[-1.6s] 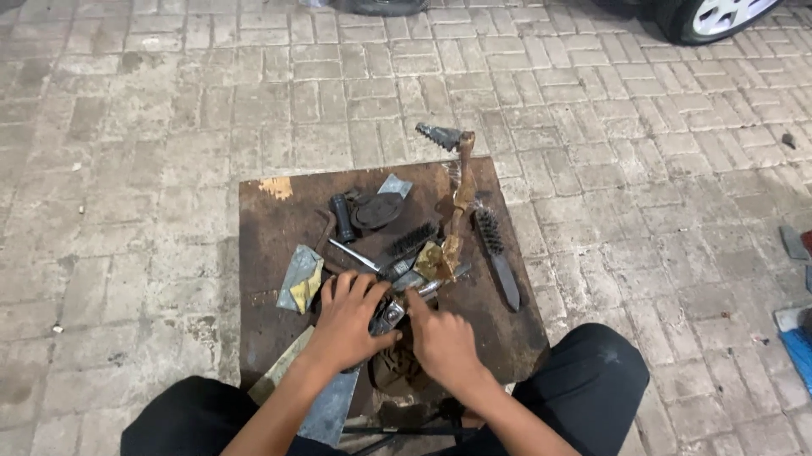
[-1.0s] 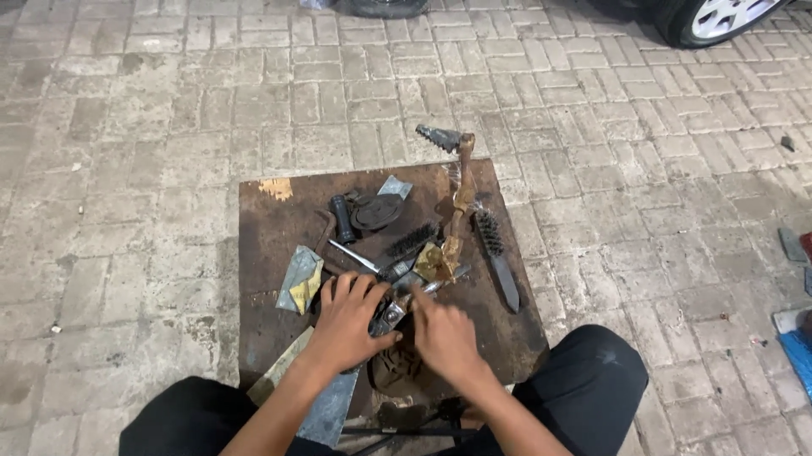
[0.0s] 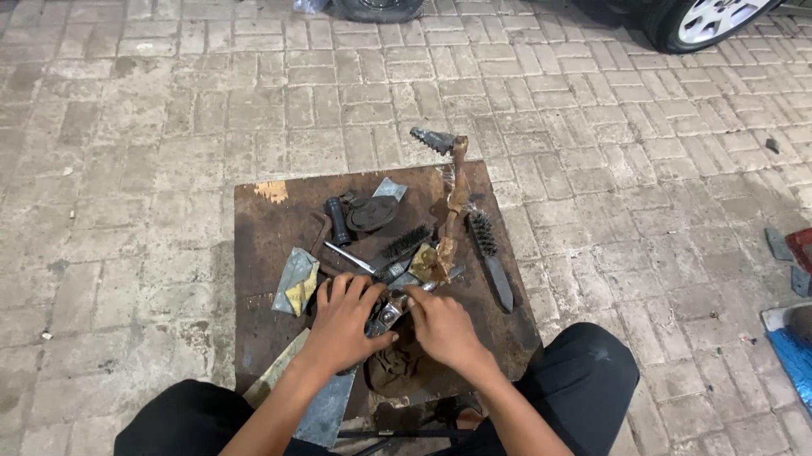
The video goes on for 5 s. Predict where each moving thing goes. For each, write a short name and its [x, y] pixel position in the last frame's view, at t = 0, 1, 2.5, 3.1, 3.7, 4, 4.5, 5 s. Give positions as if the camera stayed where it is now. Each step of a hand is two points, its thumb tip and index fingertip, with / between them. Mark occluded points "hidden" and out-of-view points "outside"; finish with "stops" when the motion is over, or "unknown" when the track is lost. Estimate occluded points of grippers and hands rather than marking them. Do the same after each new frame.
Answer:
small piece of sandpaper: [401, 294] hidden [404, 328] [409, 314] [413, 301] hidden hidden hidden
right hand: [415, 302]/[405, 294] [411, 352]/[409, 334] [413, 345]/[405, 328] [423, 355]/[408, 327] [413, 311]/[408, 290] [407, 316]/[400, 293] [412, 320]/[401, 295] [408, 312]/[401, 297]

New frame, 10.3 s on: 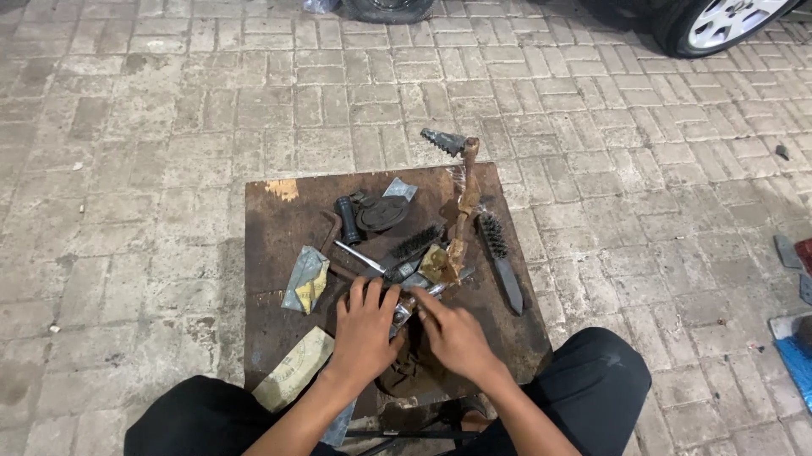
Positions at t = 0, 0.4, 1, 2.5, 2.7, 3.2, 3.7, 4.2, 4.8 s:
right hand: [428, 319]/[414, 284] [424, 334]/[411, 295] [434, 323]/[406, 288] [433, 320]/[412, 284] [425, 325]/[408, 289] [414, 331]/[405, 291] [437, 322]/[415, 285] [429, 307]/[417, 289] [411, 315]/[407, 293]

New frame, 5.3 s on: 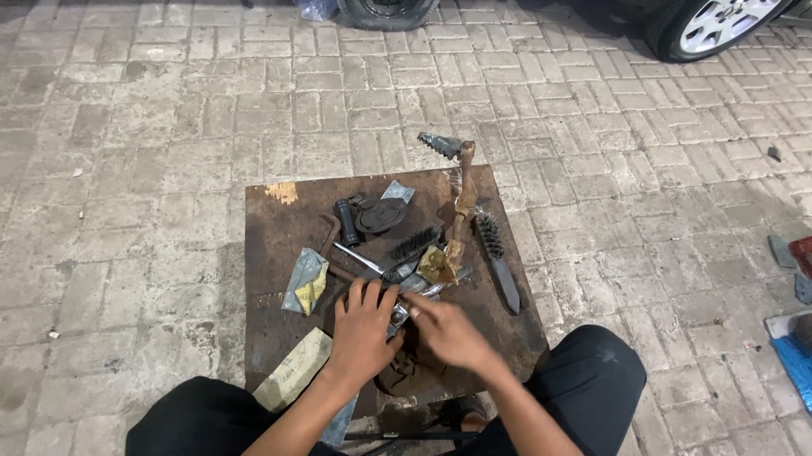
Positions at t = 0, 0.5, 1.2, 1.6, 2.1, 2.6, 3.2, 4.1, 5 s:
right hand: [418, 317]/[403, 293] [434, 310]/[423, 285] [417, 302]/[415, 312] [425, 293]/[428, 311] [422, 295]/[423, 313] [419, 294]/[421, 314] [419, 297]/[421, 315] [425, 302]/[429, 320] [431, 293]/[435, 313]

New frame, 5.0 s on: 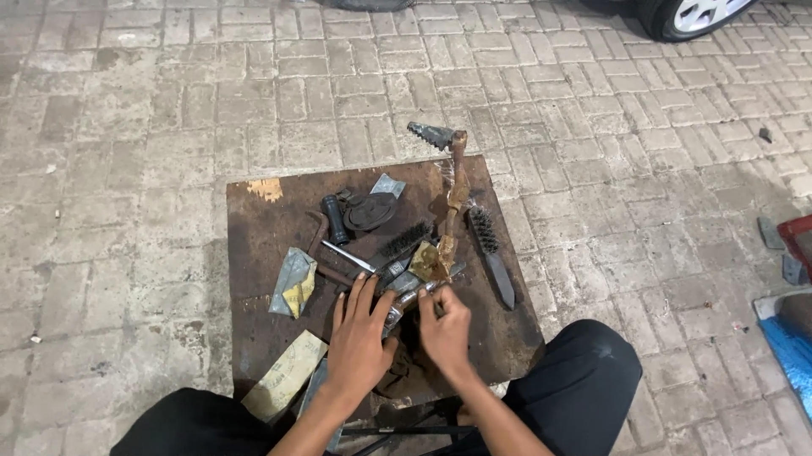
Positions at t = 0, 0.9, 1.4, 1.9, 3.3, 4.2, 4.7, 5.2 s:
right hand: [423, 293]/[427, 313] [419, 296]/[422, 319] [424, 295]/[427, 317] [425, 292]/[438, 324] [416, 295]/[431, 329] [430, 286]/[438, 319] [416, 300]/[421, 332] [410, 307]/[416, 335]

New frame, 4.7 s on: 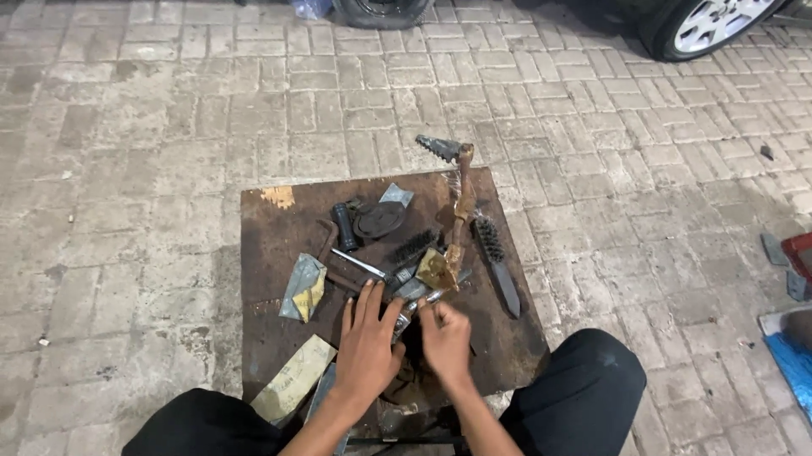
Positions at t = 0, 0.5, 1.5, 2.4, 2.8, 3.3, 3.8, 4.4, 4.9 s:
left hand: [393, 348]/[398, 302] [391, 348]/[397, 302] [392, 346]/[396, 297] [405, 349]/[390, 299] [406, 349]/[389, 296] [395, 349]/[408, 310] [400, 341]/[396, 287] [390, 333]/[378, 291] [393, 326]/[379, 285]
right hand: [423, 303]/[428, 334] [417, 310]/[423, 338] [415, 308]/[431, 326] [416, 312]/[444, 333] [441, 329]/[434, 308] [430, 339]/[437, 344] [454, 336]/[466, 336] [436, 303]/[434, 291] [453, 294]/[452, 282]

